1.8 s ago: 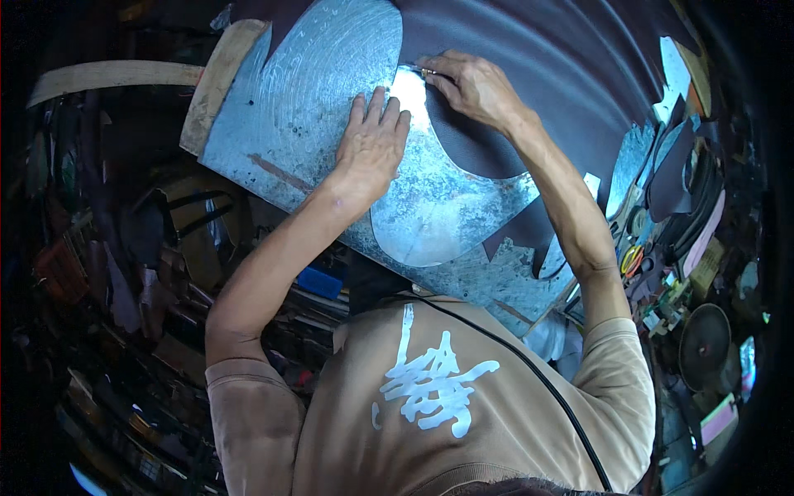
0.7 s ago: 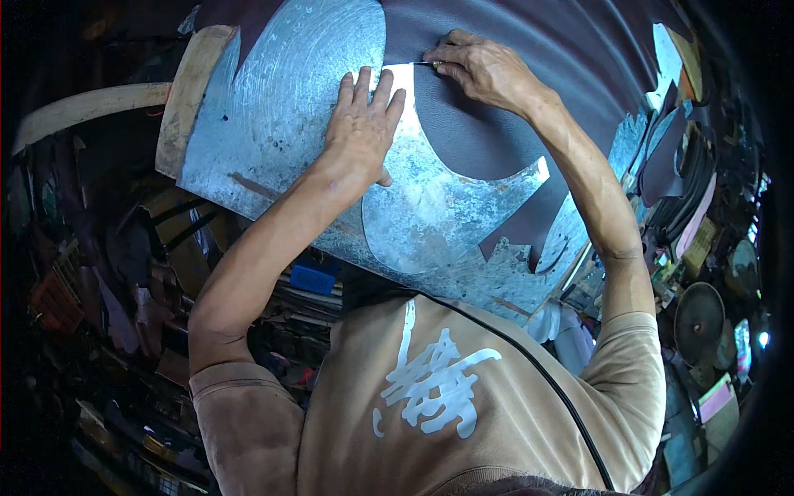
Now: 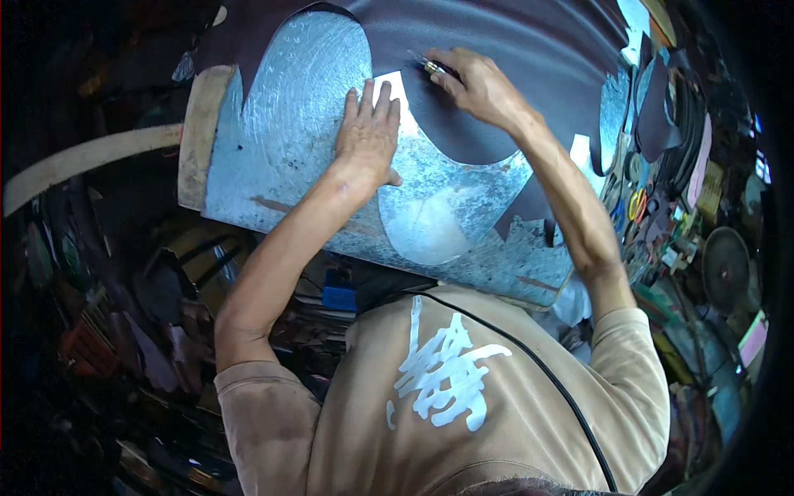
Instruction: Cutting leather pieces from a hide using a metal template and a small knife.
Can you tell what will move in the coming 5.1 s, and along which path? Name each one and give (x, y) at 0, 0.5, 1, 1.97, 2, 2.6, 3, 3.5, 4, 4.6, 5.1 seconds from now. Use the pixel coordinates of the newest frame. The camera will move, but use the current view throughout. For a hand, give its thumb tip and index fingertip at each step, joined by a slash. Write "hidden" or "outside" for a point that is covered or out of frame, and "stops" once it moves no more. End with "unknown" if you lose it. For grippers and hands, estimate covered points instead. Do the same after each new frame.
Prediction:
small knife: (431, 67) (415, 94) (414, 99) (444, 150) (445, 151) (480, 164) (504, 158) (518, 143) (521, 142) (535, 132) (541, 122)
left hand: (393, 177)/(395, 98) (400, 181)/(404, 99) (401, 179)/(403, 99) (425, 212)/(434, 164) (426, 213)/(436, 163) (421, 213)/(439, 164) (418, 216)/(440, 165) (416, 219)/(439, 167) (439, 186)/(481, 157) (451, 187)/(494, 151) (448, 189)/(491, 154)
right hand: (436, 74)/(428, 55) (415, 99)/(422, 83) (416, 105)/(421, 90) (447, 155)/(443, 140) (449, 157)/(446, 143) (489, 170)/(483, 158) (513, 156)/(504, 150) (528, 148)/(522, 144) (531, 141)/(520, 140) (545, 134)/(538, 129) (547, 124)/(549, 120)

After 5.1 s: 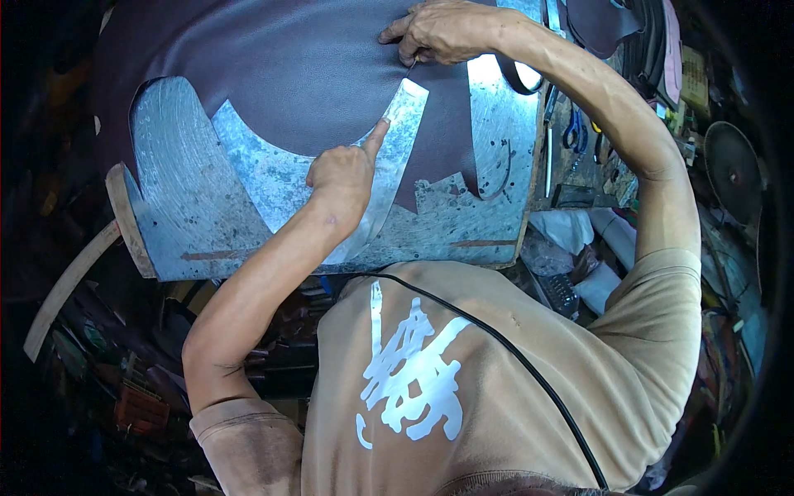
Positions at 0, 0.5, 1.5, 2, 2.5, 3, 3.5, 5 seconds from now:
curved metal template: (295, 192) (295, 192) (295, 192) (295, 192) (295, 192) (295, 192) (295, 192) (322, 180)
small knife: (413, 62) (421, 56) (425, 83) (428, 85) (444, 93) (436, 103) (419, 150) (370, 256)
left hand: (338, 178)/(376, 119) (356, 172)/(378, 110) (364, 158)/(405, 96) (360, 157)/(401, 98) unknown
right hand: (420, 61)/(423, 54) (429, 50)/(422, 52) (433, 88)/(426, 73) (433, 83)/(428, 71) (456, 103)/(450, 89) (439, 111)/(443, 98) (418, 155)/(427, 143) (386, 232)/(375, 221)

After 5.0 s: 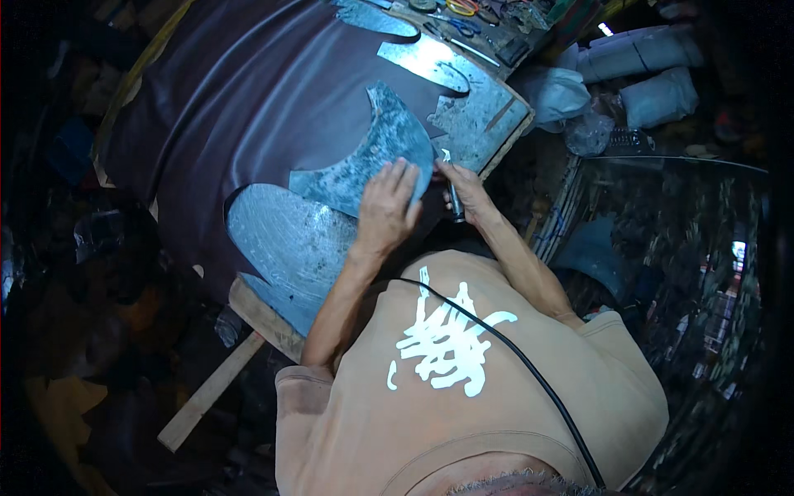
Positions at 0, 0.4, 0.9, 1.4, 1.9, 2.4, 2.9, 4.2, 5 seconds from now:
curved metal template: (372, 155) (157, 209) (176, 275) (193, 268) (215, 308) (270, 359) (295, 298) (485, 37) outside
small knife: (453, 192) (456, 191) (459, 168) (570, 136) outside (409, 7) outside (541, 129) (484, 91)
large dark brown leather hide: (248, 99) (248, 99) (248, 99) (248, 99) (248, 99) (248, 99) (248, 99) (249, 107) (224, 140)
U-shaped brown leather piece: hidden (389, 174) (402, 179) (509, 151) outside outside outside stops
left hand: (411, 201)/(413, 165) (129, 280)/(134, 263) (160, 340)/(155, 321) (165, 332)/(161, 310) (184, 379)/(185, 351) (237, 451)/(231, 419) (240, 350)/(234, 343) (248, 170)/(248, 183) (318, 156)/(326, 163)
right hand: (441, 162)/(434, 172) (436, 180)/(441, 173) (449, 175)/(454, 182) (553, 116)/(541, 103) outside outside outside/(416, 5) (520, 127)/(515, 120) (461, 80)/(460, 72)

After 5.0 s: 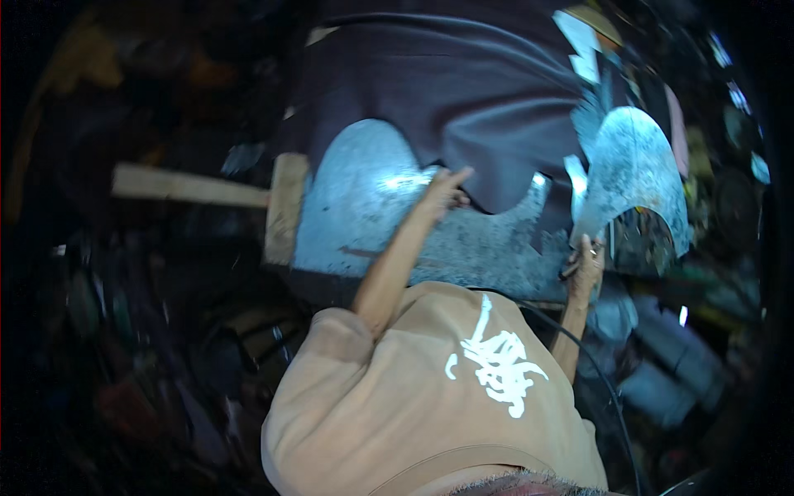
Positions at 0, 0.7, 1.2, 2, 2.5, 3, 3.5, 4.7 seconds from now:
curved metal template: (633, 161) (582, 159) (617, 185) (612, 195) (593, 211) (653, 253) (687, 252) (520, 183)
small knife: (586, 257) (577, 243) (613, 253) (604, 273) (585, 295) (601, 346) (618, 336) hidden
large dark brown leather hide: (440, 87) (442, 96) (440, 133) (446, 104) (442, 123) (477, 122) (482, 131) (482, 131)
left hand: (464, 167)/(460, 176) (476, 200)/(472, 210) (510, 239)/(510, 256) (301, 123)/(283, 118) (272, 115)/(261, 116) (491, 168)/(487, 139) (538, 325)/(551, 309) (459, 265)/(456, 235)
right hand: (583, 235)/(587, 230) (574, 222)/(578, 218) (608, 237)/(610, 234) (600, 260)/(601, 258) (580, 285)/(581, 282) (613, 329)/(616, 323) (637, 322)/(646, 312) (557, 247)/(567, 230)

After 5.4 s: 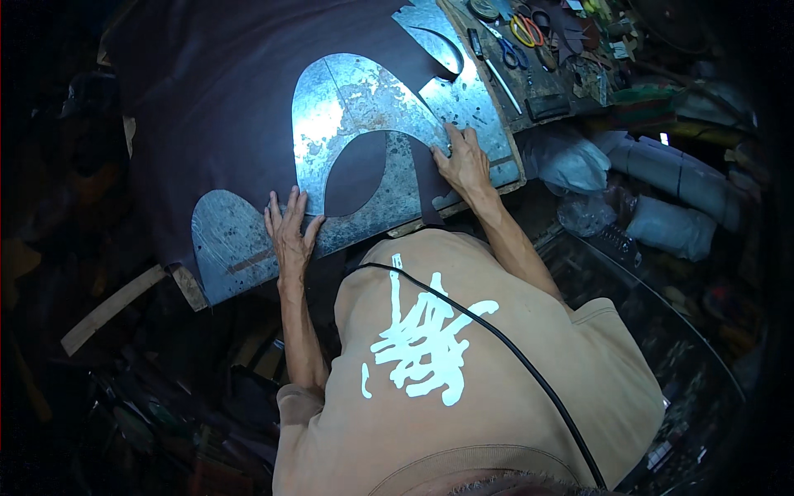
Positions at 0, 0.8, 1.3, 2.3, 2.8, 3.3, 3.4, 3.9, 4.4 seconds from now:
small knife: (442, 151) (439, 152) (445, 163) (466, 158) (464, 164) (466, 166) (466, 169) (467, 161) (467, 162)
left hand: (322, 217)/(304, 190) (316, 209)/(299, 190) (314, 209)/(292, 193) (315, 210)/(291, 200) (312, 209)/(282, 204) (312, 210)/(287, 202) stops
right hand: (437, 150)/(449, 126) (433, 147)/(448, 128) (439, 166)/(447, 136) (459, 162)/(457, 144) stops

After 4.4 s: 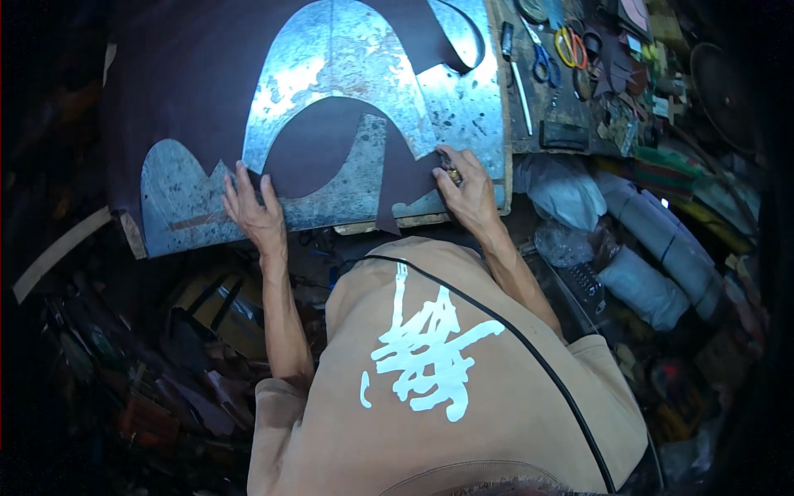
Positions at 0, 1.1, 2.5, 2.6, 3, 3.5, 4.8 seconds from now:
small knife: (450, 170) (268, 175) (281, 179) (281, 179) (281, 173) (277, 158) (322, 100)
left hand: (267, 178)/(241, 163) (259, 143)/(268, 130) (263, 151)/(275, 136) (263, 150)/(276, 136) (267, 152)/(275, 135) (270, 151)/(275, 118) (331, 127)/(310, 93)
right hand: (441, 171)/(443, 148) (281, 182)/(262, 163) (295, 187)/(285, 170) (296, 189)/(287, 171) (299, 175)/(285, 165) (306, 136)/(277, 148) (339, 98)/(322, 96)

